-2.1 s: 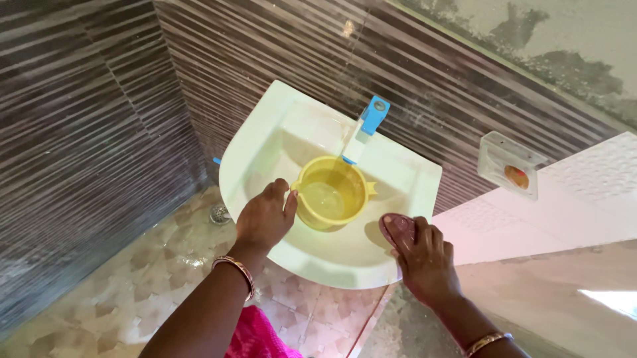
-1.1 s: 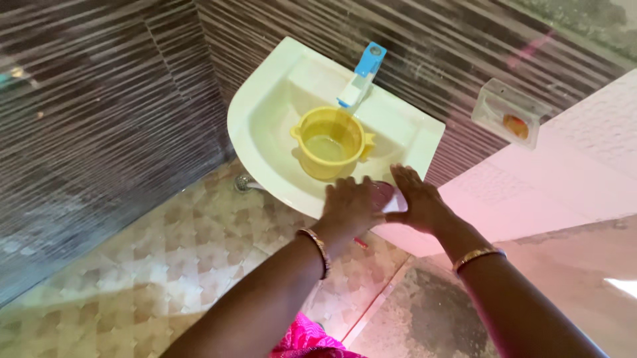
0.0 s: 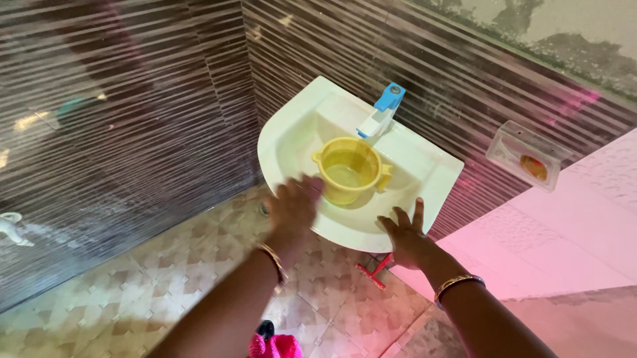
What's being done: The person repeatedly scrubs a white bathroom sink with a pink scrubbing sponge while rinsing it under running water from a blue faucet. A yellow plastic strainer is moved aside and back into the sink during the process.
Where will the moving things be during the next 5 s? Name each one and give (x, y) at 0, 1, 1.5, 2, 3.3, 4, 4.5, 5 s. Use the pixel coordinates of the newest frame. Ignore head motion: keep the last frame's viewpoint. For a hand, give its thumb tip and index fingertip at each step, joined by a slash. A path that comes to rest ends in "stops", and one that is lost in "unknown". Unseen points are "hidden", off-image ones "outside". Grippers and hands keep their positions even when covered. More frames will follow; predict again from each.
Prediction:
pink oval scrub brush: (308, 190) (301, 184) (296, 168) (280, 159) (279, 130) (331, 102) (327, 93) (303, 97)
left hand: (301, 217)/(308, 179) (294, 205)/(300, 180) (287, 189)/(300, 162) (287, 190)/(293, 160) (279, 155)/(264, 127) (289, 156)/(274, 126) (291, 146)/(274, 119) (292, 135)/(271, 108)
right hand: (400, 250)/(379, 216) (401, 252)/(381, 217) (383, 256)/(383, 218) (276, 186)/(294, 148) (284, 152)/(271, 124) (321, 118)/(325, 93) (318, 112)/(320, 89) (308, 116)/(301, 96)

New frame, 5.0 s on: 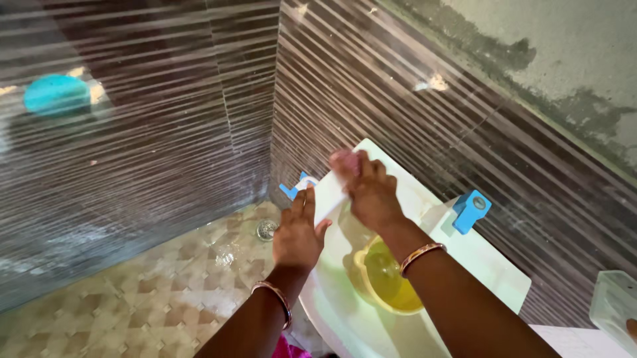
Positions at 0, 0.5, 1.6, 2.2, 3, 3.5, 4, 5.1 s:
pink oval scrub brush: (346, 166) (386, 175) (346, 168) (386, 170) (399, 195) (395, 188) (366, 174) (380, 181)
left hand: (330, 222)/(309, 185) (330, 222)/(309, 185) (330, 222)/(310, 185) (331, 225)/(310, 187) (332, 223)/(311, 187) (333, 223)/(312, 186) (320, 209)/(311, 188) (311, 210)/(304, 191)
right hand: (349, 190)/(344, 166) (369, 194)/(380, 162) (344, 192)/(334, 160) (372, 188)/(382, 158) (421, 177)/(395, 177) (410, 167)/(390, 171) (361, 190)/(354, 158) (364, 199)/(394, 173)

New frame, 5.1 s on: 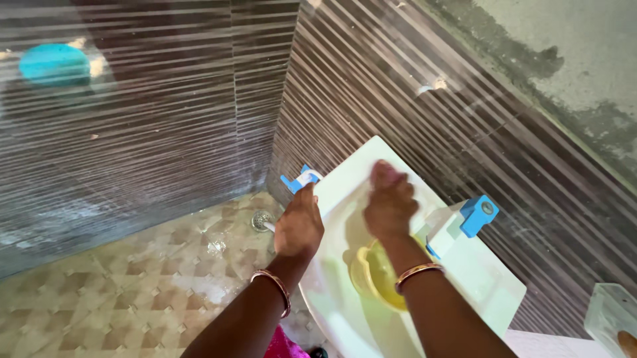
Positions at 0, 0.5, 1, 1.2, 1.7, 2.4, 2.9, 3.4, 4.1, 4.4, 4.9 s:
pink oval scrub brush: (385, 178) (366, 175) (347, 207) (336, 222) (324, 241) outside outside (477, 351) (480, 317) (487, 301) (467, 272)
yellow plastic mug: (383, 273) (383, 273) (383, 273) (383, 273) (383, 273) (383, 273) (383, 273) (383, 273) (392, 274) (417, 336) (459, 301)
left hand: (316, 200)/(311, 182) (313, 201)/(311, 183) (315, 197)/(313, 179) (315, 208)/(306, 183) (311, 239)/(311, 202) (339, 336)/(329, 267) (340, 342)/(326, 295) (336, 341)/(322, 293) (379, 315)/(377, 308) (443, 348)/(438, 322) (535, 341)/(533, 273)
right hand: (368, 195)/(400, 171) (355, 189)/(373, 159) (332, 205)/(364, 183) (326, 216)/(354, 196) (315, 244)/(338, 213) outside/(415, 350) outside outside/(475, 337) (462, 334)/(484, 300) (469, 315)/(490, 285) (468, 249)/(475, 224)

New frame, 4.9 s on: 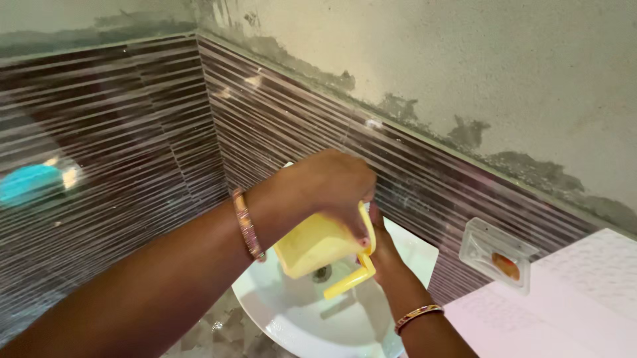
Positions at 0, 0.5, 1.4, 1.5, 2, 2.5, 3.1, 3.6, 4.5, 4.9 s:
pink oval scrub brush: (384, 243) (370, 228) (380, 225) (384, 232) (386, 239) (382, 219) (379, 210) (386, 206) (394, 235) (368, 225)
yellow plastic mug: (320, 242) (302, 217) (318, 260) (318, 264) (320, 261) stops
left hand: (358, 244)/(358, 205) (336, 217)/(330, 184) (303, 283)/(309, 269) (302, 288)/(310, 275) (299, 292)/(305, 290) (349, 244)/(326, 223) (351, 230)/(334, 223) stops
right hand: (360, 218)/(368, 201) (366, 212)/(373, 204) (382, 246)/(389, 211) (382, 249)/(391, 216) (383, 257)/(382, 231) (384, 235)/(377, 207) (389, 232)/(369, 210) (398, 229)/(375, 205) (395, 257)/(387, 227) (357, 243)/(359, 220)

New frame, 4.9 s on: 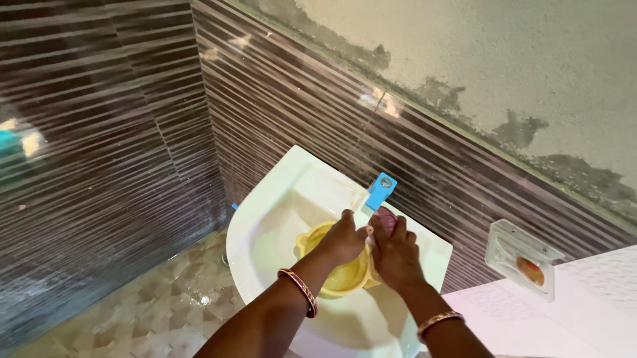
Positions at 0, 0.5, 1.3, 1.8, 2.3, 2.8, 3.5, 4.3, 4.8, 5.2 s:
pink oval scrub brush: (384, 224) (380, 228) (391, 214) (385, 220) (410, 257) (423, 278) (402, 310) (399, 337) (384, 320) (413, 313)
left hand: (370, 229)/(350, 219) (370, 228)/(348, 214) (369, 230)/(350, 217) (369, 227)/(347, 211) (368, 225)/(347, 214) (364, 228)/(346, 220) (301, 307)/(259, 253) (288, 355)/(267, 275) (282, 357)/(260, 285) (269, 354)/(260, 290)
right hand: (371, 243)/(375, 218) (374, 249)/(373, 222) (379, 235)/(382, 209) (371, 234)/(378, 210) (412, 286)/(403, 249) (422, 305)/(421, 270) (404, 337)/(402, 299) outside/(392, 332) (391, 346)/(378, 309) (409, 339)/(413, 302)

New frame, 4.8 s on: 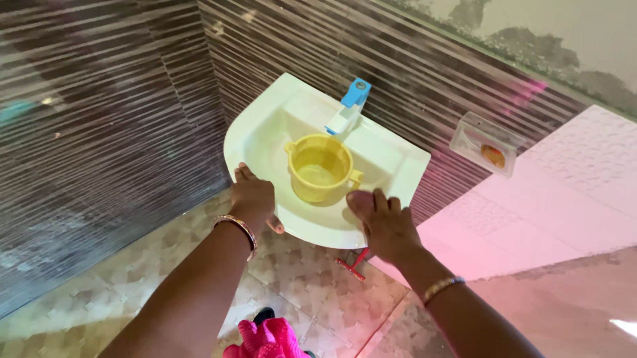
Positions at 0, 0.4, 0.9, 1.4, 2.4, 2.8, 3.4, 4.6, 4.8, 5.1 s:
pink oval scrub brush: (362, 206) (387, 197) (366, 202) (416, 161) (345, 218) (344, 229) (304, 202) (268, 183) (246, 150) (288, 197)
left hand: (275, 235)/(255, 183) (264, 233)/(256, 187) (272, 230)/(257, 190) (270, 229)/(259, 192) (295, 240)/(285, 216) (346, 248)/(346, 204) (305, 218)/(307, 203) (281, 190)/(274, 186) (248, 169)/(249, 154) (277, 219)/(289, 198)
right hand: (368, 226)/(357, 198) (384, 219)/(386, 188) (373, 230)/(365, 200) (409, 183)/(417, 154) (357, 244)/(346, 203) (350, 256)/(343, 215) (368, 221)/(402, 198) (368, 216)/(411, 196) stops

